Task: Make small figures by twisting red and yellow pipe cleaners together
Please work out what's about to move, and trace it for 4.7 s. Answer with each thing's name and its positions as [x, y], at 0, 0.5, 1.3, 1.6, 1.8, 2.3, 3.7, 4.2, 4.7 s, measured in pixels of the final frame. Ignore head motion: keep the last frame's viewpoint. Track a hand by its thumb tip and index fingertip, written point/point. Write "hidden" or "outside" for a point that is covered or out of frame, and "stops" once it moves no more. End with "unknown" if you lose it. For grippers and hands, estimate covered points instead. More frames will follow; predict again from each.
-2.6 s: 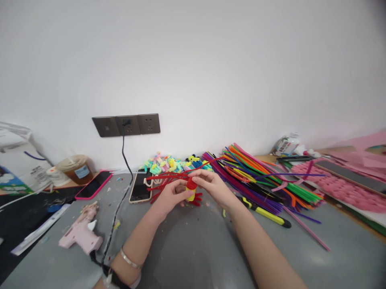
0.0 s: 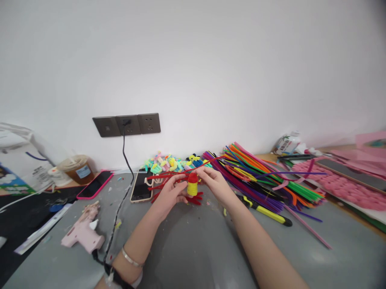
yellow and red pipe cleaner figure: [192, 188] [193, 191] [200, 211] stops
small red pipe cleaner coil: [193, 176] [193, 178] [191, 177] [188, 180] [187, 181] [186, 184] [188, 182] stops
left hand: [189, 182]/[187, 177] [196, 190]/[191, 182] [193, 188]/[191, 183] [185, 178]/[184, 176] [184, 178]/[181, 177] [186, 182]/[180, 182] [187, 181]/[185, 181] stops
right hand: [197, 170]/[194, 176] [193, 177]/[193, 175] [192, 177]/[193, 174] [188, 182]/[187, 179] [186, 184]/[185, 176] [185, 186]/[183, 184] [185, 184]/[189, 185] stops

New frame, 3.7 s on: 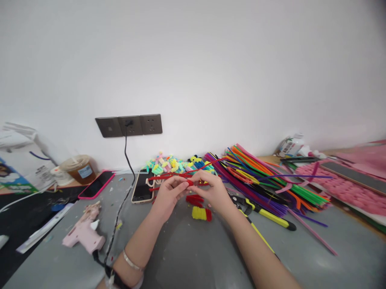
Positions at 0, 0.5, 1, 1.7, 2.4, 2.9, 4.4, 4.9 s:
yellow and red pipe cleaner figure: [201, 214] [201, 214] [201, 214] [201, 214] [201, 214] [201, 214] [188, 189] [188, 188]
left hand: [189, 182]/[186, 182] [190, 183]/[185, 180] [190, 184]/[186, 182] [191, 186]/[190, 181] [191, 185]/[190, 181] [192, 186]/[190, 181] [199, 192]/[192, 186] [197, 190]/[192, 186]
right hand: [187, 185]/[191, 186] [188, 186]/[192, 188] [188, 188]/[192, 188] [189, 188]/[192, 189] [188, 187]/[192, 188] [188, 188]/[192, 188] [195, 178]/[193, 174] [195, 177]/[189, 178]

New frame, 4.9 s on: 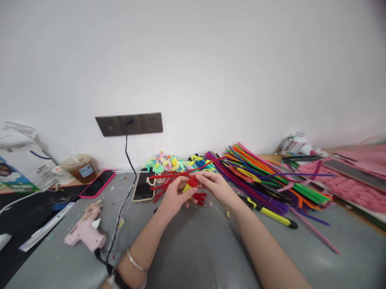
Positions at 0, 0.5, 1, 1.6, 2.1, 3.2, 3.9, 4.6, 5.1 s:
yellow and red pipe cleaner figure: [189, 186] [193, 189] [193, 187] [193, 187] [185, 184] [198, 211] stops
left hand: [198, 188]/[193, 185] [190, 178]/[193, 180] [188, 180]/[193, 180] [198, 186]/[196, 183] [190, 182]/[188, 181] [185, 183]/[190, 183] [188, 181]/[183, 180] [193, 185]/[192, 184] [192, 183]/[190, 182]
right hand: [196, 176]/[190, 176] [199, 173]/[193, 175] [202, 169]/[193, 175] [197, 174]/[195, 179] [198, 176]/[197, 181] [193, 180]/[191, 186] [190, 181]/[192, 182] [194, 176]/[194, 178] [192, 181]/[191, 176]

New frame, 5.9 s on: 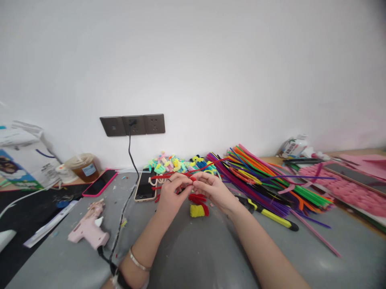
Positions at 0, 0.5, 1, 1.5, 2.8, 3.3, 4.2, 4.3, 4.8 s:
small red pipe cleaner coil: [193, 181] [193, 182] [193, 184] [193, 185] hidden hidden [192, 181] [192, 181] [202, 172]
left hand: [192, 185]/[193, 186] [193, 187]/[195, 178] [193, 187]/[198, 177] [194, 186]/[199, 177] [194, 187]/[200, 178] [193, 187]/[200, 178] [191, 184]/[194, 174] [191, 184]/[195, 174] [200, 197]/[194, 196]
right hand: [194, 182]/[192, 180] [193, 183]/[191, 178] [193, 183]/[192, 185] [193, 184]/[193, 187] [192, 185]/[193, 188] [193, 186]/[194, 189] [194, 180]/[194, 185] [193, 183]/[192, 183] [203, 171]/[201, 175]

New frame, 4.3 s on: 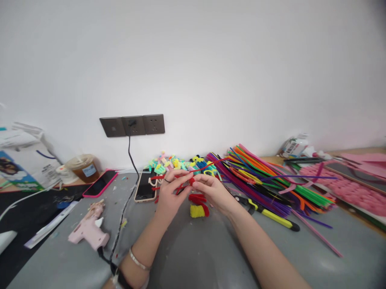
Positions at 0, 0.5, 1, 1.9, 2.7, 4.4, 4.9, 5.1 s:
yellow and red pipe cleaner figure: [200, 211] [200, 211] [198, 203] [192, 190] [192, 191] [191, 188] [190, 187] [187, 186]
small red pipe cleaner coil: [192, 181] [201, 172] [203, 170] [194, 180] [193, 180] [192, 180] stops
left hand: [191, 185]/[195, 175] [200, 198]/[194, 196] [200, 210]/[202, 201] [199, 192]/[190, 186] [198, 192]/[191, 185] [196, 189]/[189, 180] [196, 189]/[189, 180] [197, 190]/[186, 182]
right hand: [192, 183]/[192, 184] [203, 172]/[201, 175] [206, 169]/[202, 172] [195, 180]/[193, 180] [196, 177]/[193, 177] unknown

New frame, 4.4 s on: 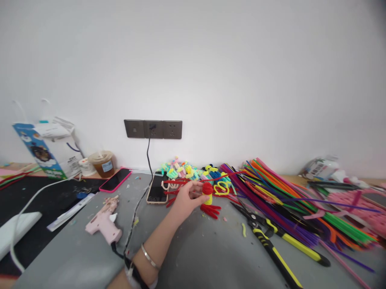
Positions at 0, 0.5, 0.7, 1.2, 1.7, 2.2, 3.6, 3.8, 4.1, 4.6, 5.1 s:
yellow and red pipe cleaner figure: [207, 196] [207, 196] [205, 193] [201, 188] [199, 189] [199, 189] hidden hidden [193, 181] [190, 179] [199, 182]
small red pipe cleaner coil: [207, 188] [208, 187] [206, 189] [205, 229] [207, 227] stops
pink hot glue gun: [104, 222] [104, 222] [104, 222] [104, 222] [104, 222] [104, 222] [189, 181] [212, 194] [227, 198] [222, 200] [232, 198]
left hand: [211, 198]/[203, 188] [212, 198]/[204, 188] [212, 199]/[201, 189] [206, 195]/[198, 182] [203, 193]/[195, 181] [201, 195]/[197, 183] unknown

